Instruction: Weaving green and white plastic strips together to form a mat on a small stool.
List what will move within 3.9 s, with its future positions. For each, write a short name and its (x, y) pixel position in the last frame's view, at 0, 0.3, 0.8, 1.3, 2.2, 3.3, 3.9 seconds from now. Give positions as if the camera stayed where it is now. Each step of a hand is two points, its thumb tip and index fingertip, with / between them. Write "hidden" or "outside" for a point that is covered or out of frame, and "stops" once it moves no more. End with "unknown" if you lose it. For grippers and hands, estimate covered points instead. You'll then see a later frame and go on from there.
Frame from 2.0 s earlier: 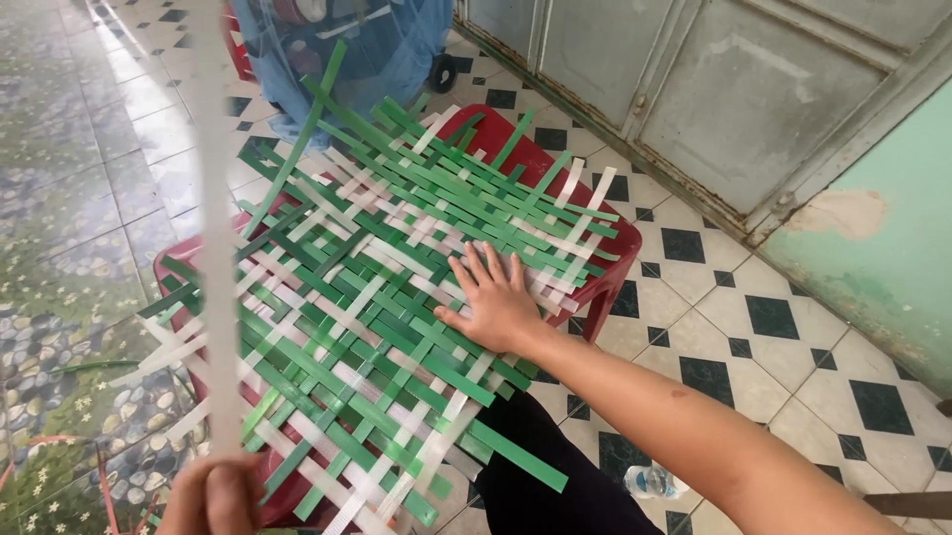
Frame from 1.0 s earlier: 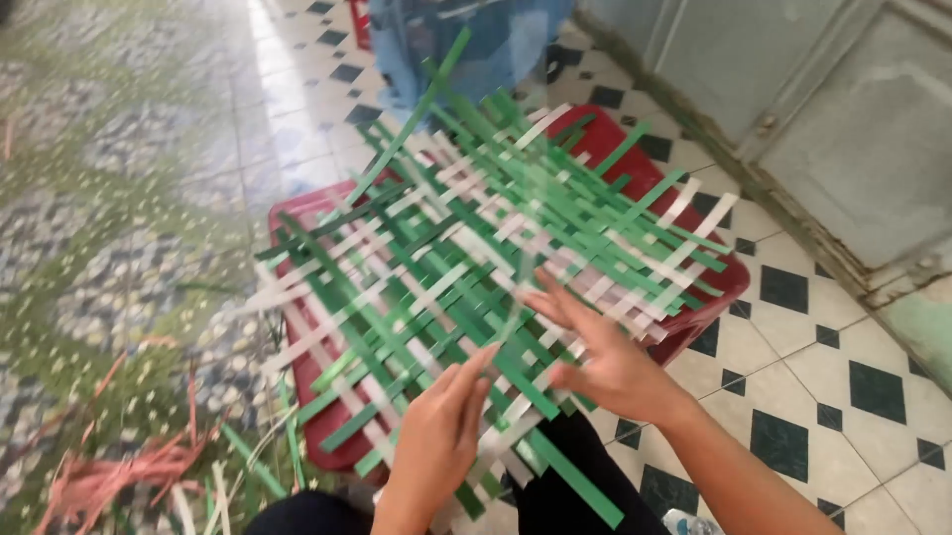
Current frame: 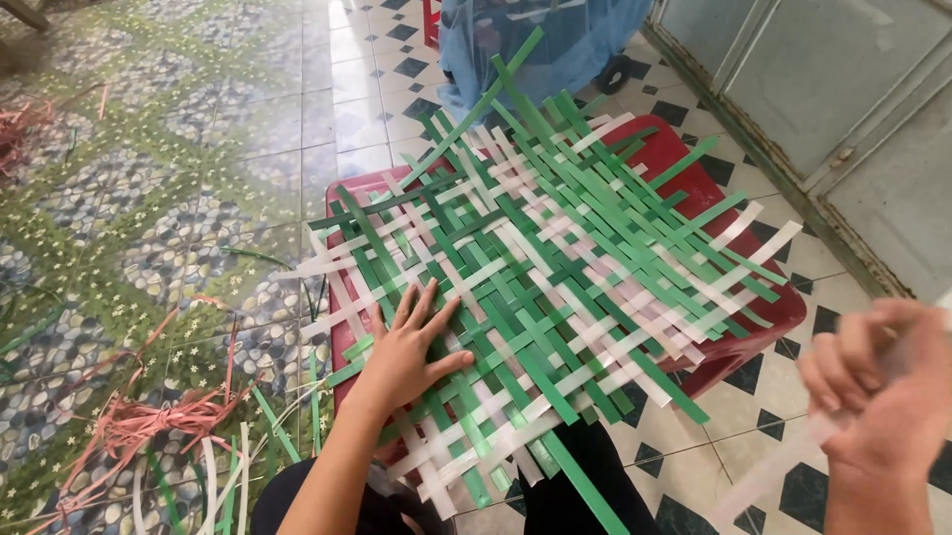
translucent white plastic strip: (811, 438) (679, 317) (662, 371) (678, 373) (776, 316) (647, 348) (622, 353)
left hand: (471, 356)/(457, 296) (473, 354)/(465, 291) (595, 435)/(553, 334) (600, 437)/(551, 333) (492, 384)/(477, 332) (508, 479)/(496, 372) (519, 480)/(498, 368)
right hand: (904, 303)/(869, 337) (675, 361)/(676, 363) (643, 388)/(627, 414) (647, 388)/(644, 400) (767, 394)/(733, 415) (702, 433)/(688, 440) (696, 447)/(678, 458)

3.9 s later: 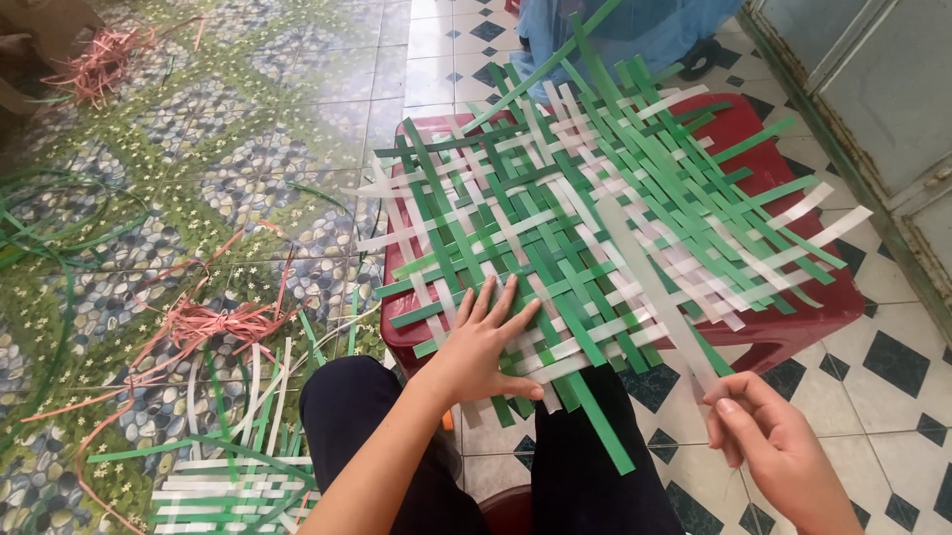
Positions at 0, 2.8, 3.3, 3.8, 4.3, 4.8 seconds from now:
translucent white plastic strip: (665, 305) hidden (474, 383) (478, 382) (480, 380) (498, 374)
left hand: (544, 398)/(540, 299) (479, 413)/(479, 422) (480, 413)/(486, 421) (435, 376)/(413, 353) (456, 355)/(440, 343) (483, 352)/(486, 301)

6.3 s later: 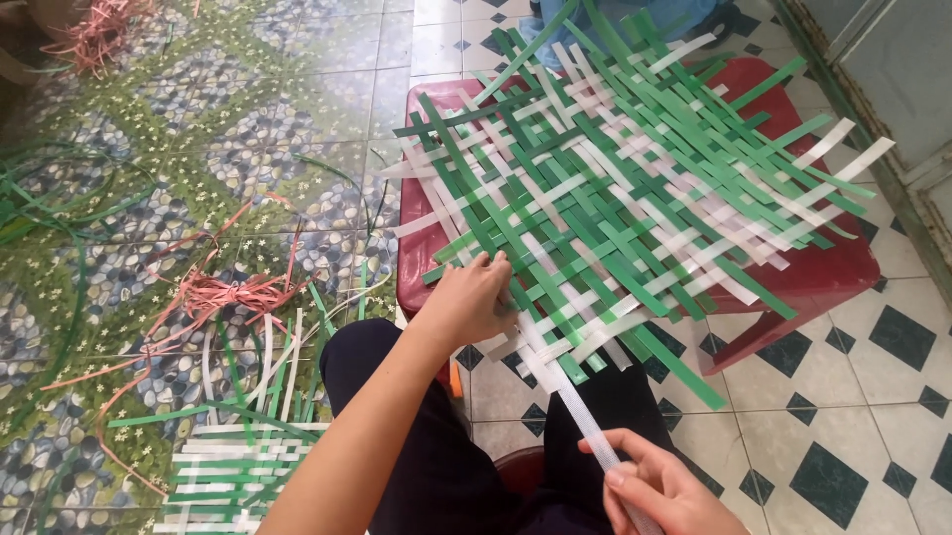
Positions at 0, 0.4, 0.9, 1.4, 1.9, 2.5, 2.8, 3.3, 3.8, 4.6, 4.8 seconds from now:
translucent white plastic strip: (537, 345) (548, 349) (543, 341) (541, 346) (540, 342) (533, 334) (530, 334) (534, 335) (531, 328) stops
left hand: (508, 315)/(501, 289) (501, 311)/(508, 292) (498, 316)/(502, 315) (505, 322)/(501, 311) (524, 333)/(488, 292) (507, 333)/(488, 311) (514, 323)/(481, 249) (467, 270)/(469, 239) (486, 275)/(475, 263) (489, 271)/(465, 255) (499, 282)/(466, 271)
right hand: (606, 471)/(579, 452) (644, 439)/(596, 418) (631, 443)/(590, 425) (618, 438)/(578, 422) (610, 445)/(588, 457) (606, 445)/(594, 478) (614, 458)/(628, 505) (632, 481)/(641, 525) (633, 467)/(645, 512) (614, 447)/(626, 491) (610, 446)/(621, 490)

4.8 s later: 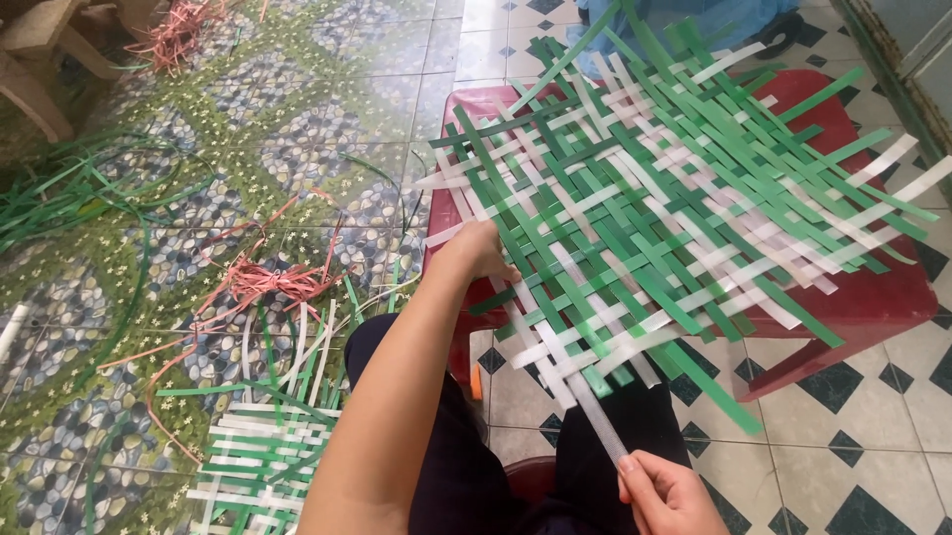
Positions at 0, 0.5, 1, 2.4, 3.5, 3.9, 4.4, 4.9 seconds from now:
left hand: (521, 283)/(490, 271) (523, 287)/(501, 225) (517, 286)/(496, 224) (523, 284)/(470, 244) (525, 285)/(468, 239) (526, 285)/(471, 245) (519, 271)/(467, 244) (525, 282)/(464, 234)
right hand: (621, 458)/(629, 503) (615, 442)/(617, 487) (623, 472)/(634, 522) (618, 456)/(618, 504) (637, 480)/(634, 512) (622, 468)/(620, 492) (632, 446)/(607, 477) (625, 459)/(616, 491)

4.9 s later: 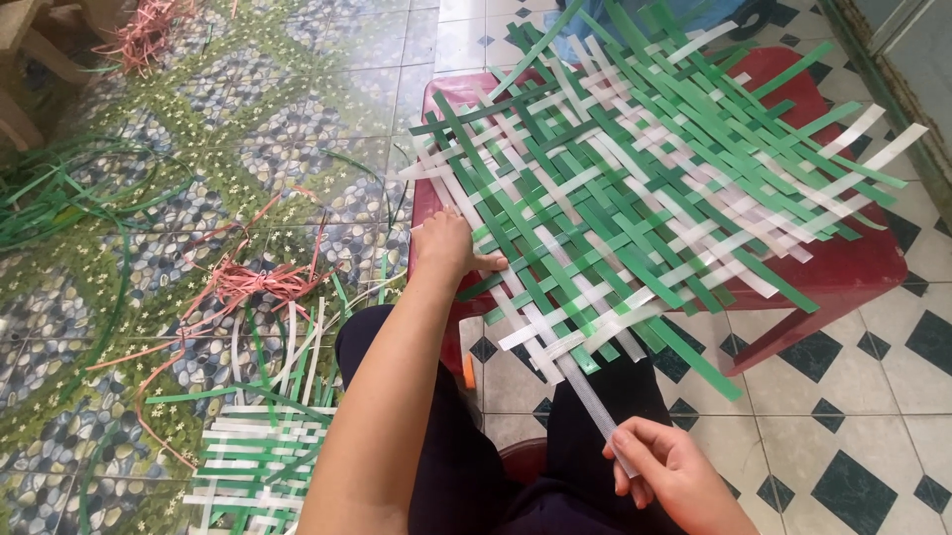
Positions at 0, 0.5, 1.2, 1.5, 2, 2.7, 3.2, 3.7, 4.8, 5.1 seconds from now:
translucent white plastic strip: (524, 297) (520, 296) (521, 299) (519, 299) (520, 295) (518, 296) (483, 214) stops
green and white woven mat: (631, 187) (631, 187) (631, 187) (631, 187) (631, 187) (631, 187) (630, 190) (630, 169) (630, 167) (623, 159)
left hand: (510, 268)/(448, 224) (506, 263)/(448, 225) (506, 262)/(459, 240) (508, 261)/(459, 246) (484, 292)/(456, 248) (490, 276)/(454, 245) (518, 224)/(474, 188) (530, 184)/(472, 148) (501, 241)/(481, 166) (689, 276)/(718, 257)
right hand: (614, 433)/(607, 464) (608, 426)/(603, 457) (602, 428)/(594, 459) (603, 427)/(594, 458) (605, 426)/(595, 457) (614, 428)/(603, 455) (723, 178)/(718, 176) (633, 182)/(678, 152) stops

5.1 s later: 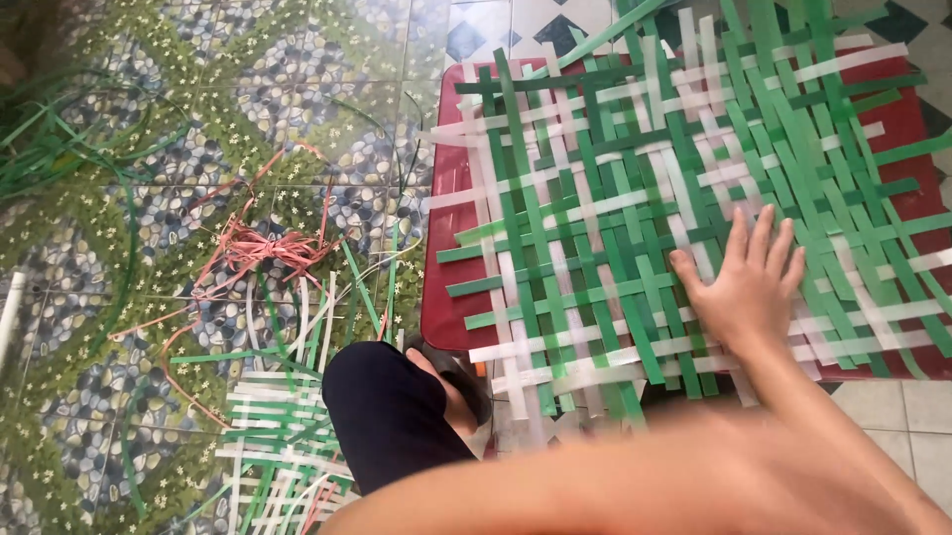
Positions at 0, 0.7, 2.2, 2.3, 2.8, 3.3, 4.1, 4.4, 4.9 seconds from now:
left hand: (745, 474)/(786, 476) (757, 464)/(788, 446) (494, 154)/(468, 119) (495, 156)/(471, 121) (497, 101)/(483, 98) (552, 73)/(550, 34) (572, 81)/(598, 51) (572, 80)/(602, 61) (637, 64)/(623, 52)

